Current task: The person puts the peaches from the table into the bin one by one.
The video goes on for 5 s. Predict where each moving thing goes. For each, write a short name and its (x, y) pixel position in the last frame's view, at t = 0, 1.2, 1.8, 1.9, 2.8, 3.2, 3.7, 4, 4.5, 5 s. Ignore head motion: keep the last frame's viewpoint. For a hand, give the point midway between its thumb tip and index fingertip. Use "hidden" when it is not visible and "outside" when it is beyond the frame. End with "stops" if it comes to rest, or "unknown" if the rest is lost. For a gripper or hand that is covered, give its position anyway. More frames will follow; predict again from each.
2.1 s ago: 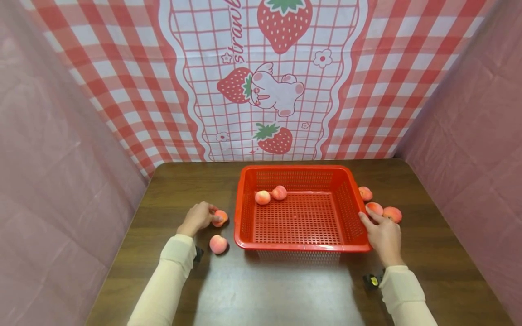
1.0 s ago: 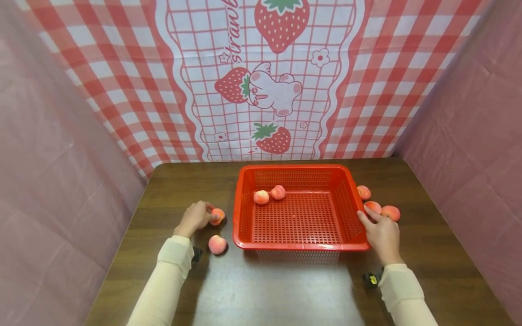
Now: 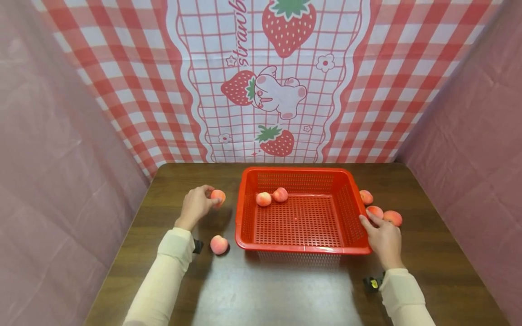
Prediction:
orange-pink peach: (218, 197) (233, 179) (250, 176) (253, 178) (265, 197) (269, 204) (270, 210) stops
left hand: (223, 194) (239, 177) (254, 175) (257, 176) (271, 193) (274, 203) (275, 209) stops

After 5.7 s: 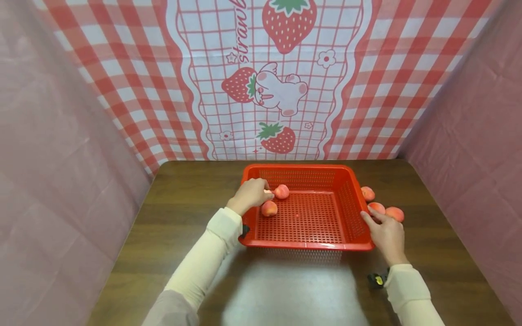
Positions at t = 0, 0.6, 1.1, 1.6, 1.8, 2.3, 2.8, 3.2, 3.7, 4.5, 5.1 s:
pale pink peach: (222, 242) (222, 242) (222, 242) (222, 241) (222, 244) (224, 243) (225, 243) (224, 233) (222, 215) (221, 192) (231, 181)
left hand: (276, 193) (255, 188) (238, 206) (231, 231) (229, 236) (229, 240) (229, 240) (228, 231) (225, 212) (225, 191) (234, 180)

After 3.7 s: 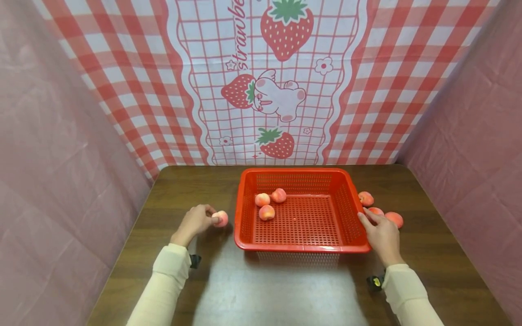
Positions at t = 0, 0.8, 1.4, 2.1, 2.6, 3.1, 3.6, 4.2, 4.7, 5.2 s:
pale pink peach: (219, 219) (219, 197) (229, 186) (245, 179) (258, 180) (268, 184) (277, 190) (280, 205) (280, 208) (281, 212)
left hand: (224, 216) (223, 195) (232, 184) (250, 177) (262, 179) (271, 181) (280, 188) (286, 201) (287, 205) (287, 210)

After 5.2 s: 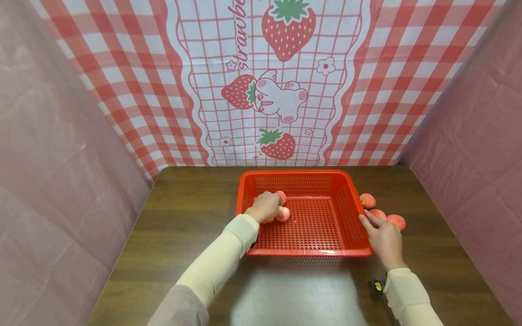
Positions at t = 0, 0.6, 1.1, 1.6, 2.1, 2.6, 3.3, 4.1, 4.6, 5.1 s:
left hand: (288, 213) (287, 215) (288, 210) (286, 206) (283, 199) (275, 190) (258, 182) (245, 190) (243, 196) (245, 198)

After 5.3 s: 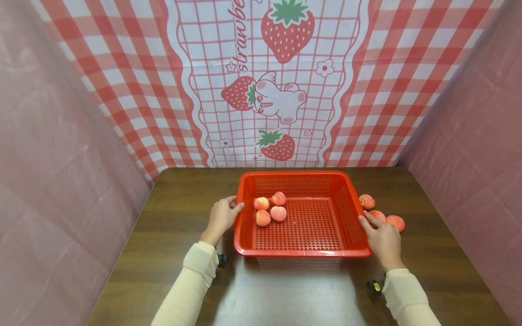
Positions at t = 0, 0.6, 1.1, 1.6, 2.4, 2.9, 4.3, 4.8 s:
right hand: (366, 212) (366, 213) (385, 210) (388, 210) (383, 216) stops

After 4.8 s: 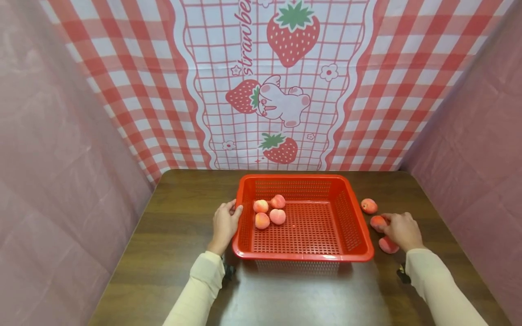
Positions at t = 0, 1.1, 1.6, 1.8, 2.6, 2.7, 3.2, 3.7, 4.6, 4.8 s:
reddish-pink peach: (378, 223) (381, 215) (381, 206) (383, 201) (378, 186) (376, 185) (369, 180) (363, 177) (340, 178) (335, 179)
right hand: (383, 220) (383, 212) (385, 205) (387, 198) (384, 183) (383, 182) (376, 177) (368, 175) (345, 176) (339, 176)

